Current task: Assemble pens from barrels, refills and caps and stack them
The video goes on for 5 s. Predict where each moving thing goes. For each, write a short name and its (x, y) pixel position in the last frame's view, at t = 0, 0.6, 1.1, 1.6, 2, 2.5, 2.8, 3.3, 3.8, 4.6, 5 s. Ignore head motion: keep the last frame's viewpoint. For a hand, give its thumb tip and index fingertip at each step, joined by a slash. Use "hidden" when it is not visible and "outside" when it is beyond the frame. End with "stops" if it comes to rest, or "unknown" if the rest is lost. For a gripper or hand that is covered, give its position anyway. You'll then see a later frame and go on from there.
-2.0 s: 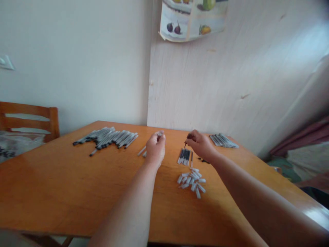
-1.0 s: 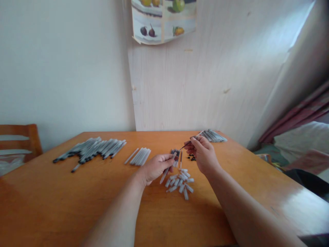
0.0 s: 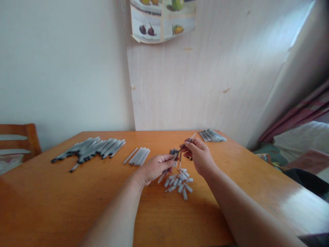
black ink refill: (186, 144) (175, 155) hidden hidden hidden hidden hidden hidden hidden hidden hidden
small black end plug: hidden hidden hidden hidden hidden hidden (189, 157) (185, 154) (180, 152) stops
right hand: (186, 142)/(186, 144) (182, 145)/(179, 144) (190, 147)/(190, 147) (195, 160)/(192, 157) (194, 159)/(193, 159) (195, 160)/(192, 159) (192, 162)/(191, 162) (185, 158)/(185, 156) (182, 154)/(182, 152) (181, 155)/(180, 154) (181, 156)/(180, 155)

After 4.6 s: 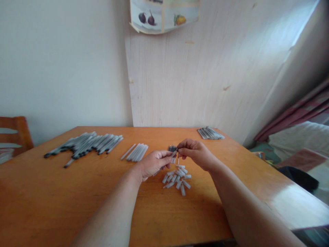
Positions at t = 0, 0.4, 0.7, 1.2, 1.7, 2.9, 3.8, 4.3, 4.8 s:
right hand: (180, 152)/(179, 151) (179, 152)/(179, 152) (179, 153)/(178, 151) (179, 151)/(178, 150) (179, 153)/(177, 153) (178, 147)/(180, 155) (179, 146)/(182, 158) (176, 151)/(180, 159) (177, 150)/(178, 154)

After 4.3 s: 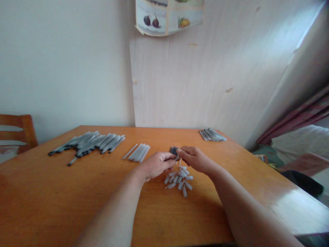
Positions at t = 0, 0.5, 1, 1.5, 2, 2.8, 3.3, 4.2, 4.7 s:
translucent pen barrel: (168, 165) (168, 164) (167, 164) (168, 163) (168, 162) (168, 162) (168, 158) (169, 152) (168, 152)
small black end plug: hidden hidden hidden hidden hidden hidden (179, 147) (174, 141) (173, 140)
left hand: (178, 163)/(181, 161) (176, 160)/(180, 160) (177, 160)/(179, 162) (176, 160)/(175, 165) (176, 158)/(176, 164) (175, 161)/(173, 164) (175, 157)/(173, 161) (173, 153)/(171, 155) (172, 152)/(170, 154)
right hand: (178, 152)/(182, 160) (180, 151)/(180, 155) (178, 151)/(183, 158) (179, 148)/(183, 156) (180, 146)/(184, 154) (179, 146)/(184, 155) (184, 145)/(186, 152) (187, 166)/(187, 167) (188, 168)/(186, 167)

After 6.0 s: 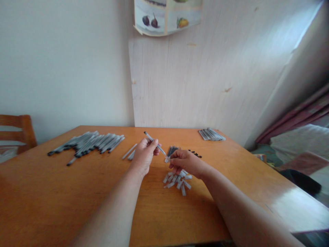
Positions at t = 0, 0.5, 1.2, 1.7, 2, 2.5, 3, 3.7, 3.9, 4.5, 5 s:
translucent pen cap: (169, 159) (169, 158) (169, 154) stops
right hand: (171, 162)/(172, 163) (171, 160)/(171, 161) (170, 158)/(169, 159) (170, 156)/(169, 158) (170, 156)/(169, 158) (170, 157)/(170, 158) (172, 156)/(169, 158) (170, 155)/(169, 154) (171, 157)/(170, 153) (172, 155)/(173, 159) (173, 154)/(173, 159)

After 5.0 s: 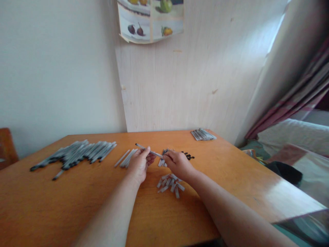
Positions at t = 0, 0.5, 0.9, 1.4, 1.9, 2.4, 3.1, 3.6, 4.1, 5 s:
translucent pen barrel: (150, 152) (150, 153) (156, 148) (185, 131) (202, 133) (197, 133) hidden hidden hidden hidden
small black end plug: (136, 144) (136, 146) (143, 141) (176, 124) hidden hidden hidden hidden hidden hidden
translucent pen cap: (162, 157) (162, 158) (166, 153) (192, 136) hidden hidden hidden hidden hidden hidden
left hand: (151, 148)/(149, 151) (152, 148)/(149, 153) (150, 147)/(150, 154) (155, 152)/(153, 156) (158, 152)/(155, 156) stops
right hand: (166, 158)/(166, 163) (164, 160)/(164, 160) (168, 154)/(169, 158) (192, 137)/(193, 141) (206, 138)/(206, 140) (201, 136)/(202, 139) (200, 137)/(201, 140) stops

